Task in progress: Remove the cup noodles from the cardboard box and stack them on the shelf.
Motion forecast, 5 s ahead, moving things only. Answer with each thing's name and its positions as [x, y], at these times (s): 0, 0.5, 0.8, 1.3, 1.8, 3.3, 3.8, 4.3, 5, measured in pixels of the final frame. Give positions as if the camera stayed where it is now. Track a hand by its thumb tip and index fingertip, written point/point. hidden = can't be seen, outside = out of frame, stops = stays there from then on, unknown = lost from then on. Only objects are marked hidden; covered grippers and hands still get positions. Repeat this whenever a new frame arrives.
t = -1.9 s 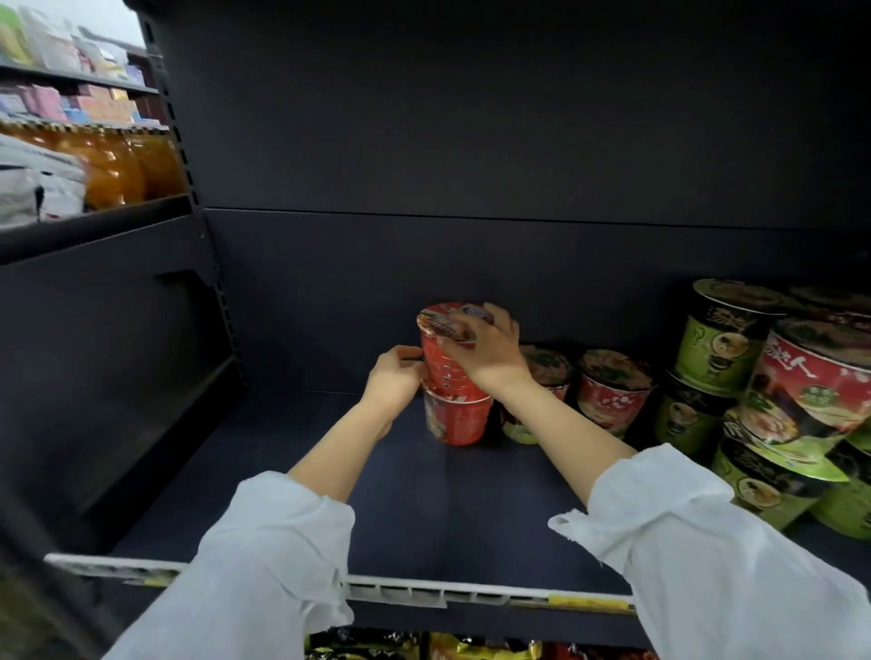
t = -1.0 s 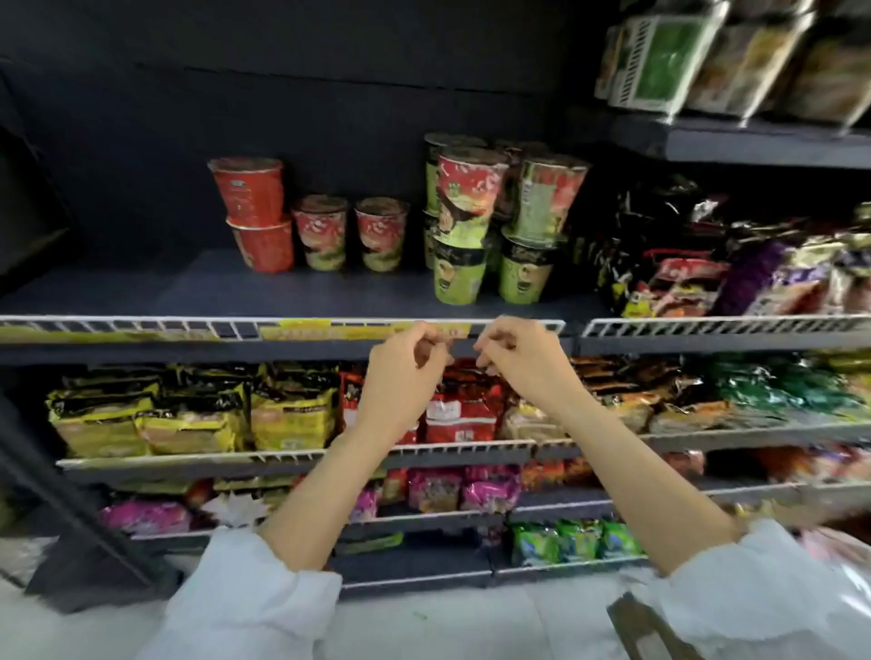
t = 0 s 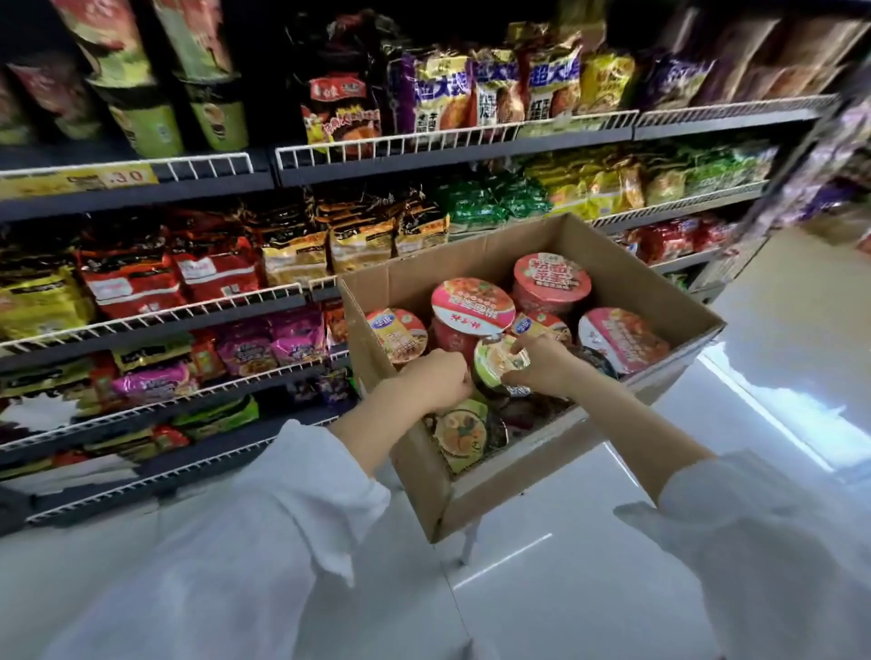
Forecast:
green and black noodle cup: [463, 433] [453, 395] [449, 364] [264, 237] outside outside outside outside outside
green and black noodle cup: [499, 367] [493, 366] [499, 352] [351, 222] [23, 114] [14, 22] outside [9, 17] [9, 17]
left hand: [463, 387]/[452, 405] [494, 437]/[438, 412] [484, 385]/[430, 316] [289, 221]/[193, 176] outside outside outside outside [349, 267]/[358, 268]
right hand: [502, 377]/[515, 347] [476, 386]/[501, 331] [482, 343]/[504, 301] [323, 200]/[354, 151] outside outside outside outside [399, 302]/[405, 315]

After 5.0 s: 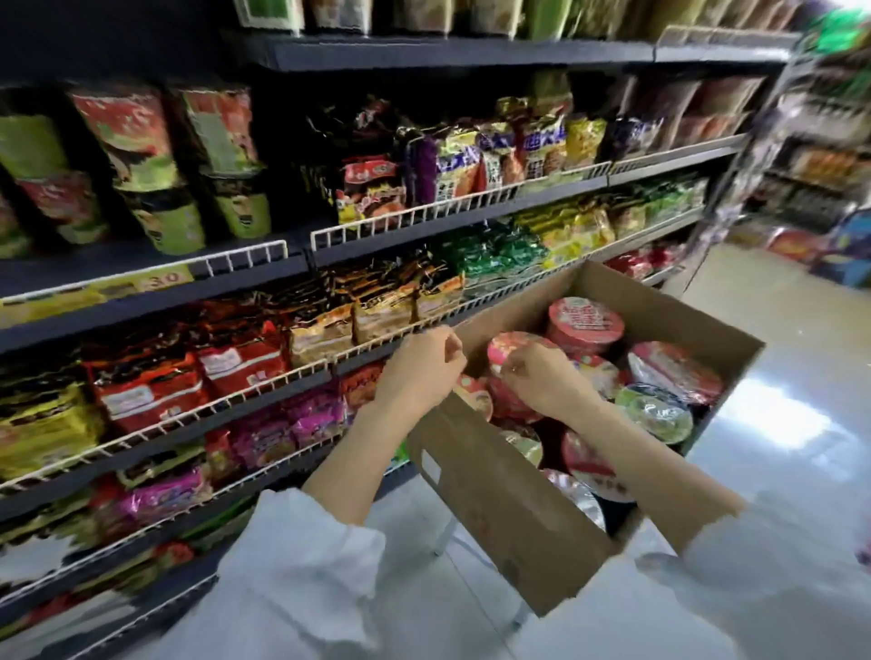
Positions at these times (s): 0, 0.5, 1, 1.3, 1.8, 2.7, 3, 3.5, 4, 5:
green and black noodle cup: [653, 412] [663, 406] [631, 392] [601, 380] [588, 398] [582, 410] [578, 407] [570, 358] [299, 275] [77, 231]
green and black noodle cup: [519, 446] [519, 446] [519, 446] [519, 446] [519, 446] [524, 443] [534, 437] [531, 363] [202, 270] outside
left hand: [460, 348]/[462, 347] [579, 400]/[560, 362] [545, 382]/[540, 368] [493, 412]/[457, 373] [495, 425]/[460, 374] [517, 451]/[504, 415] [533, 463]/[509, 399] [563, 368]/[491, 314] [251, 264]/[124, 215] outside
right hand: [504, 374]/[506, 385] [625, 420]/[618, 369] [599, 417]/[590, 360] [571, 393]/[558, 340] [564, 412]/[553, 359] [570, 432]/[557, 373] [571, 427]/[558, 373] [559, 348]/[551, 305] [257, 264]/[261, 204] outside/[22, 185]

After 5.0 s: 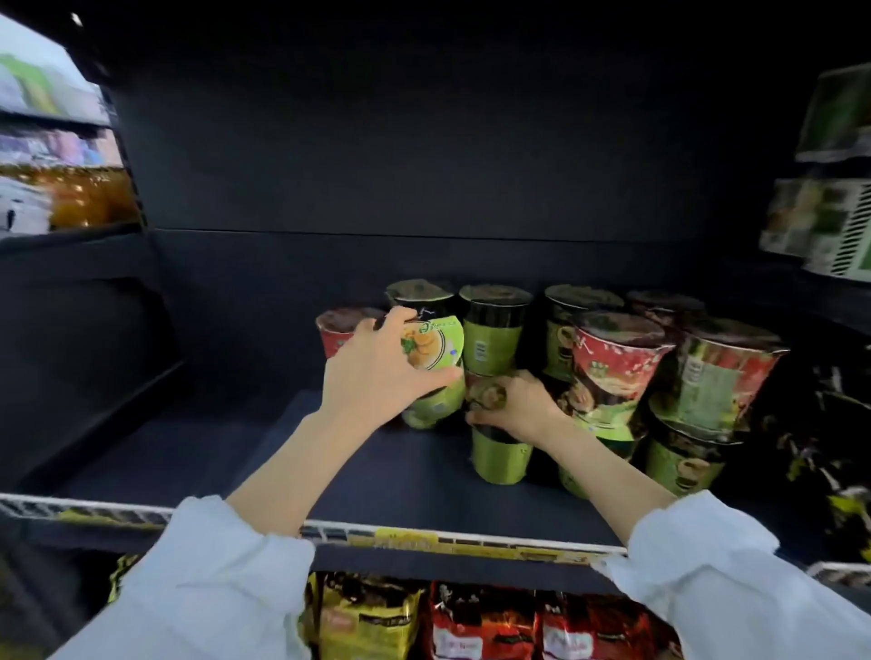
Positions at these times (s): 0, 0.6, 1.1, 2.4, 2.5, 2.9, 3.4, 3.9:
green and black noodle cup: [433, 367] [519, 354] [516, 364] stops
left hand: [461, 366]/[417, 309] [550, 321]/[527, 293] [544, 341]/[539, 313] outside outside outside outside outside
right hand: [460, 419]/[484, 392] [503, 370]/[543, 328] [507, 380]/[546, 352] outside outside outside unknown

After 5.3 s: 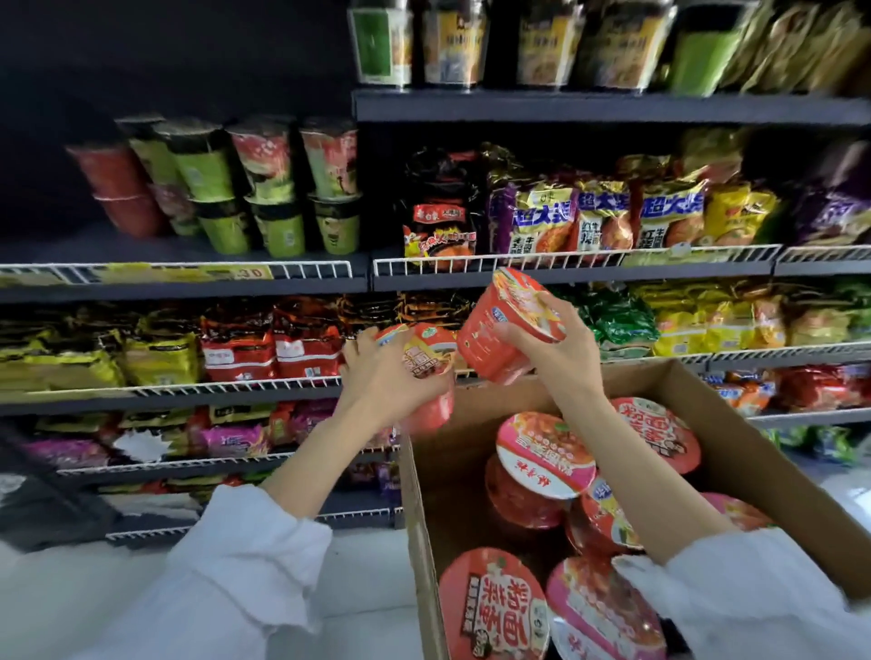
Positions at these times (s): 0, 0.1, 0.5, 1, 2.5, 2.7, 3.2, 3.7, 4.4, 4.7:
small red noodle cup: [506, 327] [473, 315] [242, 278] [105, 216] [159, 231] stops
small red noodle cup: [419, 377] [391, 358] [168, 305] [28, 216] [146, 183] stops
small red noodle cup: [606, 517] [606, 517] [606, 517] [606, 517] [606, 517] [606, 517] [606, 517] [603, 498] [601, 523] [579, 541]
left hand: [450, 373]/[414, 323] [415, 354]/[383, 308] [178, 295]/[148, 260] [18, 197]/outside [107, 171]/[110, 155] [108, 196]/[117, 191] [335, 338]/[346, 335] [555, 481]/[554, 439] [573, 524]/[583, 455] [590, 591]/[592, 499]
right hand: [496, 323]/[535, 291] [458, 312]/[501, 277] [214, 278]/[270, 235] [77, 214]/[127, 185] [143, 192]/[159, 167] [160, 209]/[162, 192] [364, 360]/[365, 356] [575, 493]/[617, 468] [580, 547]/[613, 490] [565, 553]/[589, 509]

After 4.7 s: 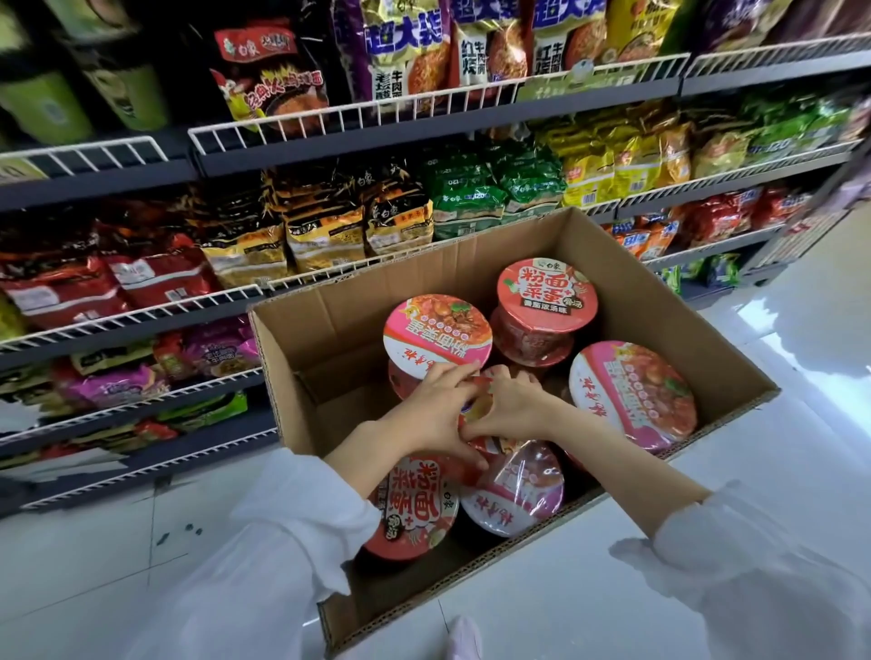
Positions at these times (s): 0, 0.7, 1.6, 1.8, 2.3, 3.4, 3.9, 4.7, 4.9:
small red noodle cup: [474, 419] [421, 431] [404, 413] [403, 413] [403, 417] [115, 271] outside outside outside
small red noodle cup: hidden [496, 394] [501, 392] [498, 391] [514, 383] [253, 291] outside outside outside
left hand: [486, 463]/[488, 373] [433, 478]/[426, 387] [431, 454]/[399, 378] [432, 453]/[400, 377] [431, 455]/[395, 381] [218, 279]/[138, 153] outside outside outside
right hand: [458, 435]/[487, 384] [483, 409]/[505, 402] [481, 422]/[496, 361] [480, 421]/[494, 357] [492, 419]/[504, 349] [282, 283]/[283, 187] outside outside outside

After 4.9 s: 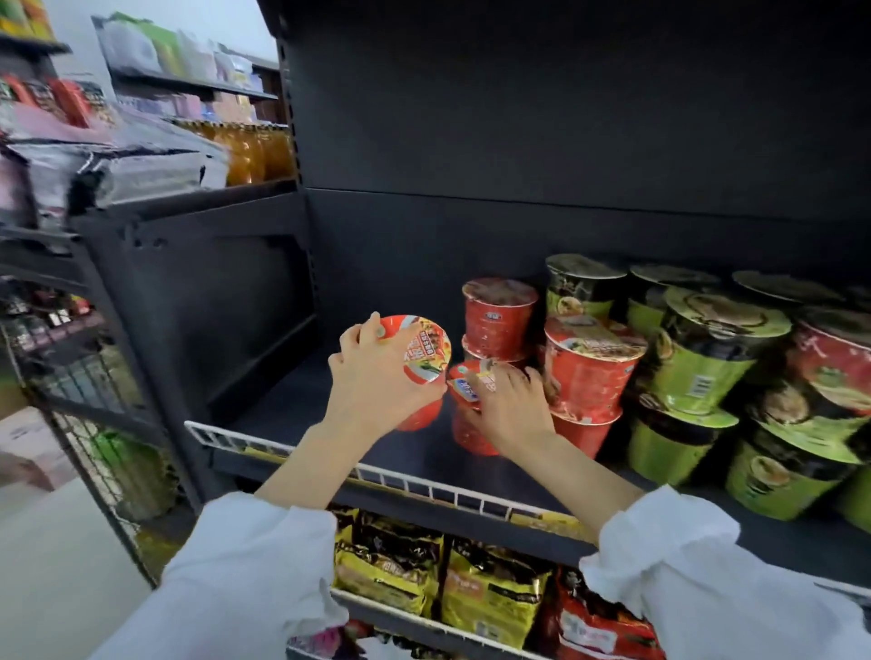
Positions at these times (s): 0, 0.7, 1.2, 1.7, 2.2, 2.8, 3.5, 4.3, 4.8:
small red noodle cup: [414, 367] [489, 355] [478, 351] stops
left hand: [444, 377]/[412, 317] [512, 360]/[509, 308] [572, 374]/[576, 359] outside unknown
right hand: [460, 399]/[468, 369] [492, 389]/[522, 347] [608, 419]/[599, 391] outside unknown

